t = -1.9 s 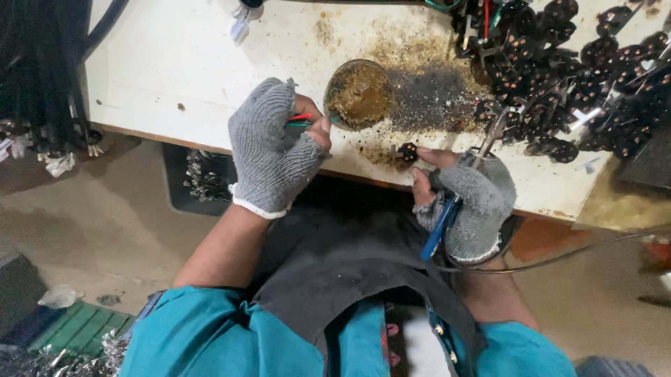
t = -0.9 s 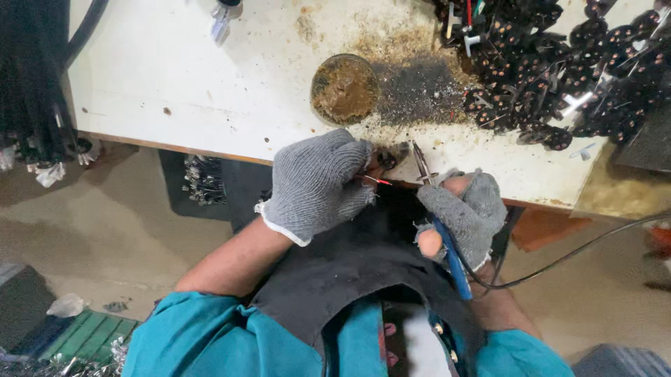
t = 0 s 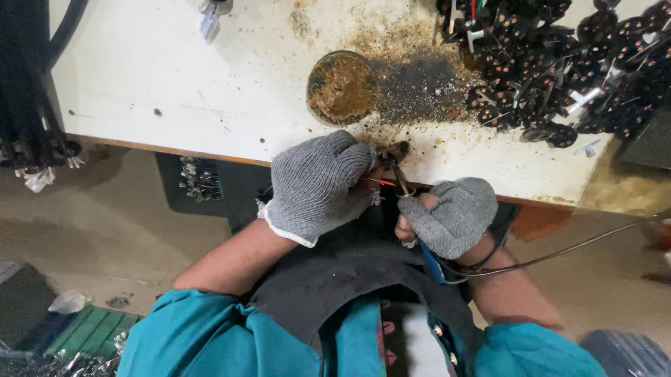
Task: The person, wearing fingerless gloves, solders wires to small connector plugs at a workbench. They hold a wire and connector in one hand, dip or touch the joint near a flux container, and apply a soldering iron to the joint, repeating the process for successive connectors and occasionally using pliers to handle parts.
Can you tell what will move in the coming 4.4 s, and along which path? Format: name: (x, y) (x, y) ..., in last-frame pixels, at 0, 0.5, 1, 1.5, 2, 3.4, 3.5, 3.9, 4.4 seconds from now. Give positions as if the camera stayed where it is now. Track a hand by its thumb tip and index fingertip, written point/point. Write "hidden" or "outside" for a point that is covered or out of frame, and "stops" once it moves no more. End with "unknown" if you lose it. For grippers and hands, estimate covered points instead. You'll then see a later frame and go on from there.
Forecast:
blue-handled soldering iron: (418, 228) (418, 228) (425, 231) (428, 230) (440, 227) (463, 196) (481, 187) (466, 192) (463, 188)
black cable with red and green wires: (367, 179) (367, 179) (367, 179) (368, 179) (369, 179) (366, 190) (370, 188) (377, 185) (382, 190)
round black connector plug: (387, 159) (387, 159) (386, 159) (387, 159) (388, 159) (388, 172) (395, 166) (399, 150) (397, 146)
left hand: (379, 171)/(365, 166) (378, 171)/(368, 164) (376, 177)/(366, 165) (374, 174)/(367, 164) (374, 179)/(371, 162) (361, 202)/(367, 181) (363, 193)/(368, 183) (370, 194)/(374, 181) (376, 203)/(379, 187)
right hand: (399, 212)/(406, 218) (402, 211)/(410, 219) (405, 216)/(417, 223) (406, 220)/(419, 223) (431, 199)/(429, 206) (405, 194)/(411, 189) (407, 173)/(416, 175) (405, 192)/(456, 174) (410, 202)/(443, 174)

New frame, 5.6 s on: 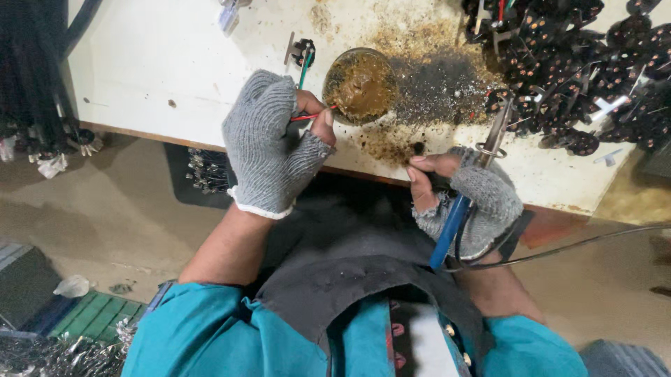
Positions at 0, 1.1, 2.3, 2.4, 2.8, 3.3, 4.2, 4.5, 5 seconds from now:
blue-handled soldering iron: (470, 186) (440, 186) (441, 236) (441, 236) (425, 234) (424, 233) (426, 233) (431, 237) (543, 210)
black cable with red and green wires: (295, 119) (370, 179) (379, 177) stops
round black connector plug: (303, 51) (390, 162) (393, 159) stops
left hand: (327, 116)/(309, 118) (372, 190)/(369, 171) (385, 174)/(381, 159) (386, 173)/(382, 158) (385, 175)/(383, 160) (384, 176)/(385, 159) (386, 176)/(385, 164) (385, 183)/(381, 167) (385, 177)/(383, 162)
right hand: (419, 167)/(432, 174) (395, 170)/(404, 151) (417, 213)/(439, 228) (411, 232)/(420, 221) (404, 233)/(417, 225) (405, 233)/(421, 226) (410, 227)/(414, 219) (419, 215)/(433, 224) (468, 194)/(491, 183)

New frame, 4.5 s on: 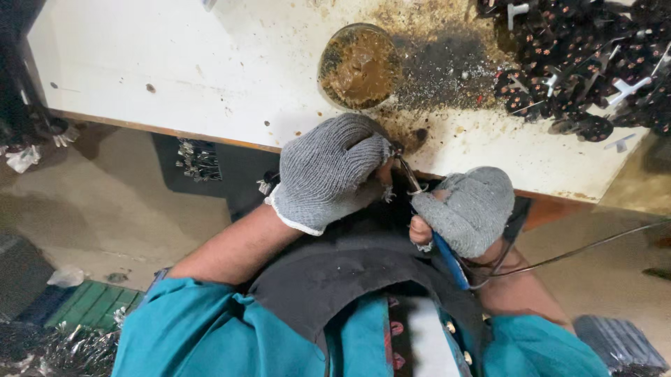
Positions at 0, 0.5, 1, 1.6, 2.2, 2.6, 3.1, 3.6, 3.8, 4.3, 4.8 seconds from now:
blue-handled soldering iron: (431, 225) (551, 199) (584, 132) (450, 174) (464, 177) (485, 195) (463, 186) (470, 173) (473, 168) (479, 166) (508, 190)
black cable with red and green wires: (383, 165) (381, 162) (385, 159) (382, 160) (386, 158) (385, 158) (340, 175) (342, 47) outside outside hidden
round black connector plug: hidden hidden (494, 95) (463, 108) (433, 120) (439, 125) (439, 125) (428, 132) (424, 135) (421, 137) (417, 137)
black cable with red and green wires: hidden hidden hidden hidden hidden hidden hidden hidden hidden (8, 31) (356, 180)
left hand: (384, 171)/(381, 155) (384, 165)/(383, 150) (383, 164)/(384, 146) (384, 167)/(383, 146) (384, 164)/(386, 145) (379, 165)/(380, 145) (308, 194)/(308, 170) (452, 165)/(529, 119) (391, 226)/(410, 216) (44, 57)/(2, 50) (309, 215)/(302, 190)
right hand: (419, 204)/(433, 212) (472, 182)/(496, 171) (507, 110)/(521, 101) (424, 155)/(422, 141) (436, 147)/(445, 136) (429, 174)/(430, 150) (418, 169)/(416, 151) (440, 143)/(440, 136) (424, 152)/(442, 130) (415, 148)/(438, 134) (416, 183)/(438, 151)

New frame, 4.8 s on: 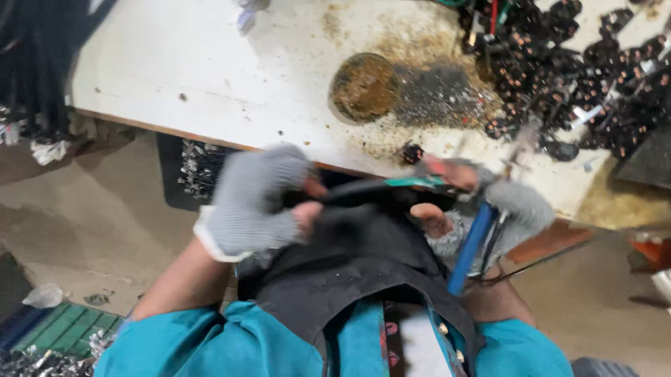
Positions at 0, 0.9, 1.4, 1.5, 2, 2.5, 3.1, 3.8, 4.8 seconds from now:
blue-handled soldering iron: (493, 204) (481, 221) (473, 208) (471, 210) (487, 204) (471, 186) (482, 206) (429, 234) (420, 233)
round black connector plug: (412, 153) (412, 153) (412, 153) (412, 153) (412, 153) (414, 154) (392, 159) stops
black cable with red and green wires: (356, 191) (387, 184) (367, 194) (368, 198) (330, 190) (300, 125) (372, 181) (382, 180) (381, 181)
left hand: (312, 219)/(306, 197) (372, 207)/(379, 192) (387, 207)/(393, 186) (384, 210)/(387, 194) (358, 173)/(343, 170) (334, 119)/(317, 124) (375, 185)/(371, 174) (381, 182)/(370, 169) (381, 179)/(378, 164)
right hand: (411, 196)/(431, 169) (414, 197)/(422, 193) (406, 199)/(408, 191) (409, 198)/(412, 194) (416, 189)/(424, 189) (426, 168)/(433, 149) (426, 200)/(446, 182) (403, 232)/(411, 219) (398, 227)/(406, 222)

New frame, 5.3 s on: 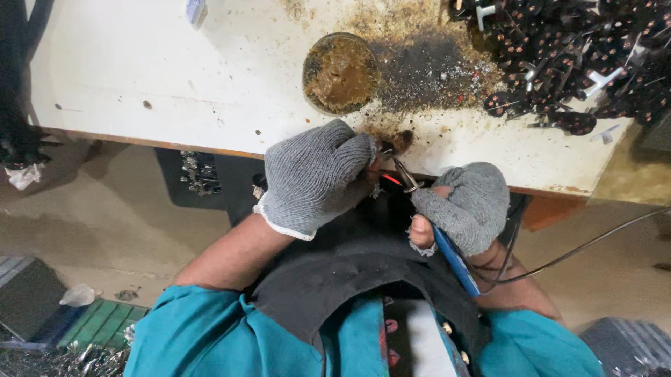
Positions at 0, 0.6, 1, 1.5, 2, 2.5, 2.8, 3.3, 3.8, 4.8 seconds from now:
blue-handled soldering iron: (431, 222) (431, 221) (431, 223) (422, 225) (431, 223) (436, 209) (438, 211) (477, 190) (453, 183) (465, 183)
round black connector plug: (386, 149) (386, 150) (385, 151) (385, 152) (385, 151) (386, 150) (386, 151) (387, 151) (386, 148) (386, 134)
left hand: (376, 166)/(366, 154) (372, 168)/(373, 150) (379, 162)/(373, 149) (379, 164)/(371, 154) (377, 169)/(371, 155) (373, 174)/(375, 152) (373, 176)/(375, 152) (372, 173)/(374, 154) (379, 172)/(377, 150) (365, 196)/(370, 176)
right hand: (405, 217)/(416, 203) (403, 222)/(415, 203) (407, 218)/(413, 203) (398, 223)/(413, 221) (405, 214)/(416, 202) (406, 201)/(417, 178) (407, 204)/(418, 184) (434, 176)/(446, 156) (391, 184)/(413, 166) (415, 182)/(415, 178)

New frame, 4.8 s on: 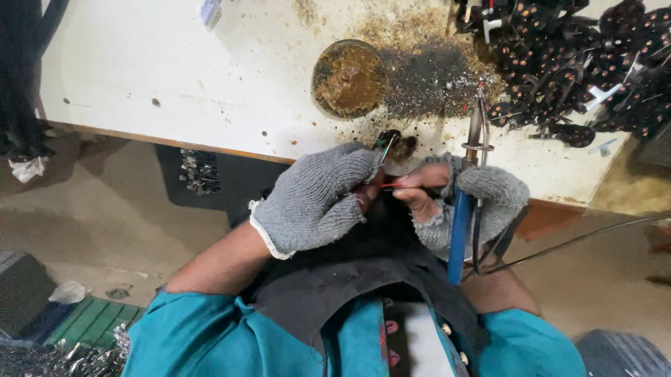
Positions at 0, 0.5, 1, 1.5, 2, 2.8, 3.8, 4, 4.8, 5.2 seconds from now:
blue-handled soldering iron: (465, 191) (474, 188) (461, 206) (486, 185) (477, 187) (430, 188) (429, 182) (440, 210) (424, 224) (423, 222)
round black connector plug: (390, 139) (371, 127) (365, 142) (279, 41) (280, 40) hidden (380, 157) stops
black cable with red and green wires: (377, 185) (376, 185) (369, 202) (280, 116) (282, 114) (380, 179) (366, 174) stops
left hand: (367, 199)/(373, 180) (384, 199)/(377, 181) (374, 220)/(366, 201) (314, 116)/(297, 117) (317, 110)/(300, 119) (370, 223)/(361, 206) (370, 178)/(366, 152) (375, 163)/(368, 153) (373, 169)/(368, 157) (377, 172)/(368, 155)
right hand: (416, 188)/(416, 184) (392, 185)/(383, 178) (397, 200)/(399, 195) (427, 170)/(488, 176) (420, 161)/(440, 164) (398, 168)/(392, 157) (391, 159)/(403, 158) (395, 221)/(417, 175) (402, 223)/(406, 209) (401, 219)/(409, 213)

